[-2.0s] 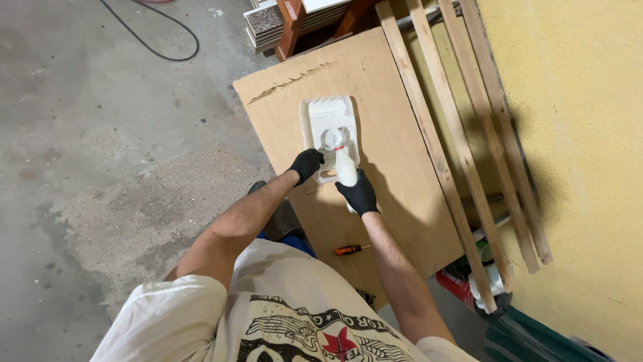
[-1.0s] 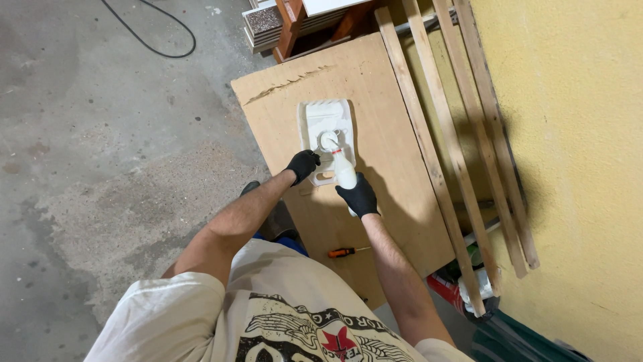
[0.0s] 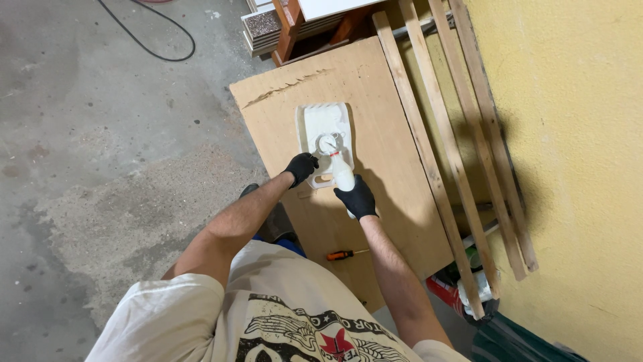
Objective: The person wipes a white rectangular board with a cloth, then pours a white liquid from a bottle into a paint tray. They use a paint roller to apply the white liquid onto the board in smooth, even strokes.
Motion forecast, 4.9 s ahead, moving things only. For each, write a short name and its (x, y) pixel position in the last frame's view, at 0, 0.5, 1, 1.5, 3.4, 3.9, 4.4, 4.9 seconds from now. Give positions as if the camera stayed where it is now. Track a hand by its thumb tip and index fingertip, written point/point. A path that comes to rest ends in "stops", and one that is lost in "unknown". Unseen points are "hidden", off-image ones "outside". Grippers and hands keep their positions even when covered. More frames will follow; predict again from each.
white plastic bottle: (343, 175) (344, 170) (390, 177) stops
small round strainer: (328, 144) (323, 144) (319, 145) (314, 150) (317, 146) (316, 147) (323, 149) (340, 151)
black paint-stained cloth: (359, 303) (359, 303) (359, 303) (359, 303) (365, 249) (354, 224) (355, 211) (335, 168)
left hand: (313, 165)/(316, 164) (311, 165)/(315, 164) (308, 161)/(310, 167) (302, 164)/(301, 170) (305, 162)/(304, 169) (304, 162)/(304, 170) (311, 162)/(309, 171) (332, 166)/(319, 179)
right hand: (333, 189)/(349, 178) (331, 179)/(349, 168) (371, 171)/(394, 170) (367, 177)/(389, 173) (362, 243)/(356, 244) (351, 218)/(352, 204) (351, 200)/(350, 192) (345, 160)/(340, 150)

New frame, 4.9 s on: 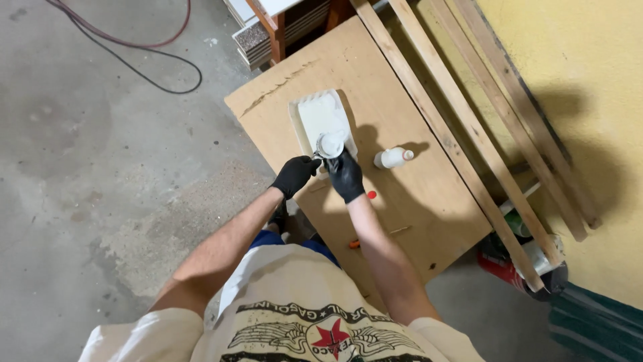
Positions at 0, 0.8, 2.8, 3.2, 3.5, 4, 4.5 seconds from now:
small round strainer: (330, 145) (325, 151) (325, 179) (340, 216) (387, 270) (381, 268) (387, 269)
black paint-stained cloth: (333, 163) (336, 166) (359, 222) (375, 269) (384, 271) stops
left hand: (324, 160)/(316, 176) (319, 164)/(310, 182) (310, 185)/(304, 201) (332, 245)/(334, 240) (361, 285)/(367, 289) (323, 258)/(329, 259) (321, 271)/(324, 262)
right hand: (343, 154)/(337, 145) (347, 156)/(336, 148) (370, 217)/(362, 207) (371, 274)/(372, 263) (370, 282)/(365, 270) (388, 281)/(391, 281) (395, 282)/(407, 282)

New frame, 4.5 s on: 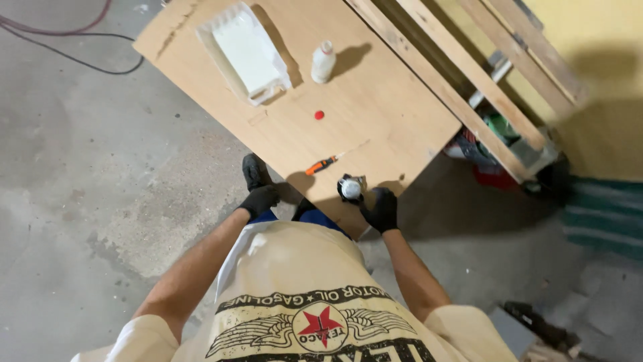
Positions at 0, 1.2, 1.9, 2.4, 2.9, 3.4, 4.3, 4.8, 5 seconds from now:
white plastic bottle: (323, 63) (348, 102) (343, 105) (343, 105) (353, 104) (355, 104) (351, 110) stops
red bottle cap: (320, 115) (320, 115) (340, 106) (360, 98) (360, 100) (357, 98) (349, 98) stops
white cut-jug paint tray: (244, 54) (244, 54) (244, 54) (244, 54) (244, 54) (244, 54) (244, 54) (258, 58) (242, 52)
left hand: (286, 205)/(288, 196) (287, 147)/(286, 143) (246, 128)/(248, 131) (316, 129)/(316, 116) (359, 112)/(357, 93) (357, 112)/(356, 94) (293, 135)/(285, 120) (160, 220)/(159, 218) (140, 204)/(139, 201)
right hand: (358, 198)/(371, 195) (339, 111)/(359, 91) (318, 130)/(312, 118) (359, 105)/(357, 92) (362, 103)/(363, 98) (359, 111)/(359, 89) (299, 111)/(297, 107) (269, 110)/(273, 96) (265, 90)/(271, 84)

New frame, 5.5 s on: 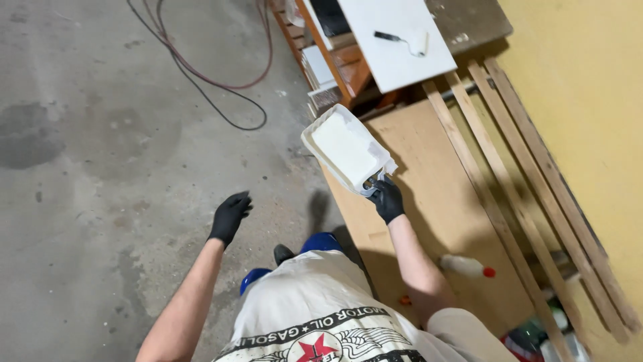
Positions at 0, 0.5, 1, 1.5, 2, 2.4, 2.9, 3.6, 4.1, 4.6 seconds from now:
white cut-jug paint tray: (348, 149) (258, 58) outside outside outside outside stops
small paint roller: (406, 42) (406, 42) (406, 42) (406, 42) (406, 42) (406, 42) (406, 42) (399, 82) outside outside
left hand: (250, 198)/(247, 193) (197, 50)/(205, 49) outside outside outside outside outside outside outside outside
right hand: (372, 180)/(376, 177) (309, 84)/(313, 78) outside outside outside outside outside (384, 77)/(380, 87) outside outside

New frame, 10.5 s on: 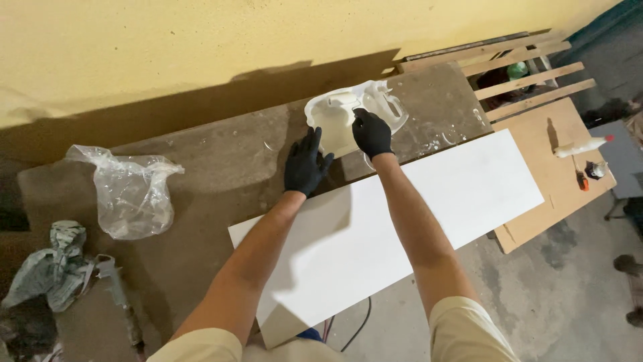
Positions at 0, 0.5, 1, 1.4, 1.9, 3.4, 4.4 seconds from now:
left hand: (331, 154)/(318, 127) (331, 154)/(318, 126) (330, 154)/(317, 126) (330, 153)/(317, 127) (331, 153)/(319, 125) (316, 90)/(315, 96) (315, 90)/(313, 94)

